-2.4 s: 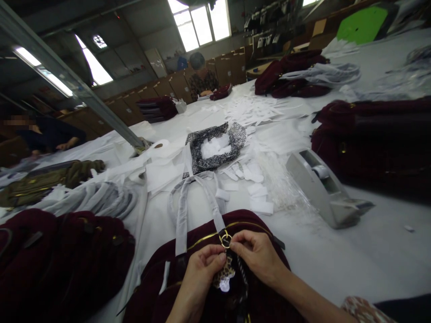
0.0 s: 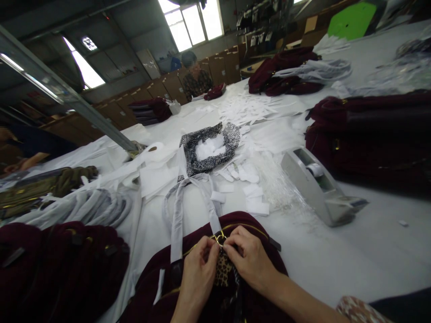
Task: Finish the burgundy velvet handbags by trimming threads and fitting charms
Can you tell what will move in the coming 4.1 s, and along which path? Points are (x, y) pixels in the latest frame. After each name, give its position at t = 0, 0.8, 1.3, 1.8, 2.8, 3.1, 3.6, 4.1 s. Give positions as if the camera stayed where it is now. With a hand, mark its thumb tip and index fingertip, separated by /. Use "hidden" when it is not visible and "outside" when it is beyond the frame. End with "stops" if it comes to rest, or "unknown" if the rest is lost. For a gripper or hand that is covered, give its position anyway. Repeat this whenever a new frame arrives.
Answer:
leopard-print charm with braided cord: (224, 270) (223, 265) (219, 262) (226, 264) (222, 271) (221, 272) (219, 264) (220, 264)
left hand: (219, 243)/(218, 253) (217, 249)/(221, 254) (204, 238)/(208, 244) (222, 247)/(218, 242) (217, 244)/(220, 243) (218, 246)/(219, 252) (206, 243)/(208, 249) (209, 244)/(212, 252)
right hand: (228, 245)/(226, 252) (226, 252)/(218, 244) (229, 246)/(222, 243) (228, 243)/(225, 248) (232, 246)/(228, 253) (227, 244)/(229, 255) (221, 240)/(217, 241) (219, 245)/(215, 245)

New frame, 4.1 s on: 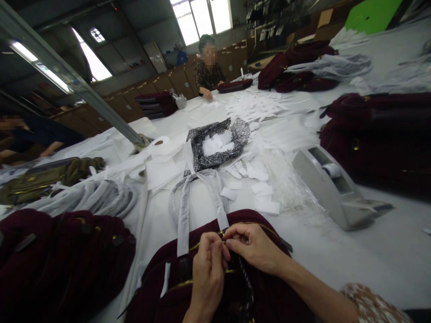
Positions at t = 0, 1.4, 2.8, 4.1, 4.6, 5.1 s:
leopard-print charm with braided cord: (230, 262) (232, 272) (231, 268) (228, 266) (222, 258) (222, 258)
left hand: (219, 241)/(221, 249) (225, 238)/(226, 244) (213, 233)/(214, 239) (213, 233)/(215, 239) (211, 234)/(215, 237) (215, 234)/(217, 236)
right hand: (229, 242)/(225, 242) (236, 240)/(242, 246) (234, 226)/(231, 220) (227, 237)/(233, 246) (223, 233)/(221, 231) (221, 230)/(224, 235)

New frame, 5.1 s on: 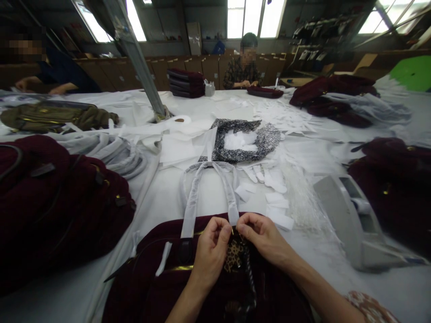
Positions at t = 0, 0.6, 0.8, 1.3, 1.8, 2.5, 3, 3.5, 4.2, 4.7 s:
leopard-print charm with braided cord: (234, 256) (241, 256) (243, 253) (247, 258) (246, 257) (248, 260) (238, 253) (233, 250) stops
left hand: (230, 228)/(230, 231) (233, 235)/(232, 237) (236, 238)/(234, 240) (236, 238)/(240, 234) (237, 236)/(243, 230) (240, 237)/(239, 240) (226, 228)/(230, 232) (228, 222)/(229, 222) (233, 226)/(233, 230) (234, 228)/(234, 234)
right hand: (240, 226)/(240, 233) (246, 227)/(245, 233) (246, 231)/(242, 237) (250, 229)/(252, 241) (247, 229)/(247, 233) (247, 229)/(247, 235) (251, 215)/(245, 216) (246, 212)/(241, 202) (236, 231)/(238, 233) (237, 231)/(236, 231)

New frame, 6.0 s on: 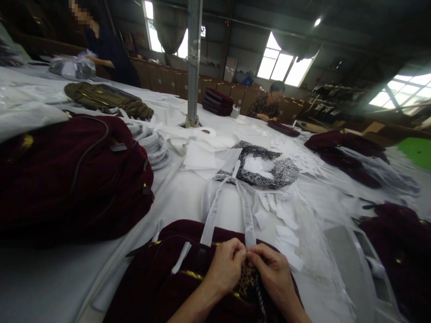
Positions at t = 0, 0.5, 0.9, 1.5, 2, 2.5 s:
burgundy velvet handbag with white-wrapped handles: (209, 283) (209, 283) (212, 296) (198, 306) (200, 281) (200, 281)
leopard-print charm with braided cord: (248, 277) (245, 273) (249, 285) outside outside outside
left hand: (243, 252)/(246, 260) (247, 241)/(248, 248) (187, 252)/(184, 234) outside/(94, 312) (251, 305)/(242, 277) outside
right hand: (249, 253)/(248, 260) (254, 243)/(248, 239) (306, 296)/(302, 281) outside outside outside

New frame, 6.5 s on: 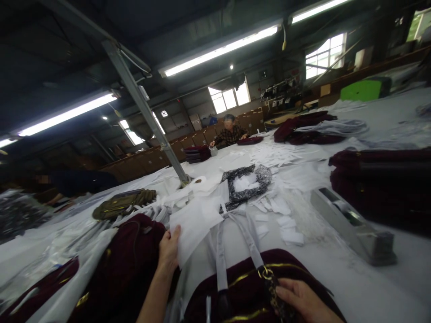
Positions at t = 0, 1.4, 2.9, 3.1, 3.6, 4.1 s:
leopard-print charm with braided cord: (276, 298) (287, 292) (286, 312) (286, 311) (294, 319) outside
white wrapping paper sheet: (197, 224) outside outside outside outside outside
left hand: (179, 229)/(179, 228) outside/(274, 315) (281, 303)/(286, 300) (281, 297)/(288, 302) (285, 298)/(283, 290) (288, 299)/(284, 294)
right hand: (278, 290)/(271, 297) (267, 267)/(268, 275) outside/(278, 299) outside/(286, 300) (322, 309)/(322, 308) (299, 316)/(292, 321)

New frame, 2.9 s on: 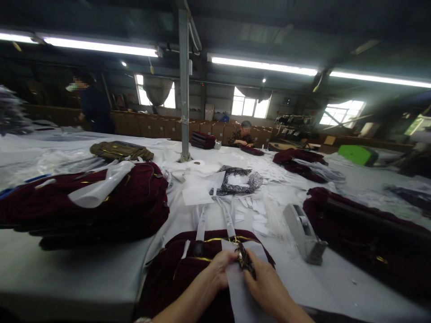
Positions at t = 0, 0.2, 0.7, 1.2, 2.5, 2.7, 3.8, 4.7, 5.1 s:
leopard-print charm with braided cord: (244, 259) (243, 260) (245, 267) (244, 270) (245, 286) (243, 287) (237, 273) (234, 291) (235, 297)
white wrapping paper sheet: (246, 285) (245, 286) (256, 292) (243, 292) (242, 300) (240, 299) (239, 288) (233, 296) (233, 299)
left hand: (241, 255)/(246, 255) (243, 251)/(247, 255) (245, 254)/(245, 251) (247, 256)/(244, 253) (240, 247)/(241, 252) (239, 247)/(241, 252) (236, 257)/(237, 255) (238, 260)/(236, 257) (234, 259)/(232, 260)
right hand: (247, 271)/(242, 251) (252, 278)/(245, 255) (267, 262)/(267, 265) (252, 263)/(245, 266) (256, 298)/(256, 317) (251, 253)/(252, 264) (236, 245)/(246, 256) (234, 247)/(244, 259) (235, 248)/(244, 260)

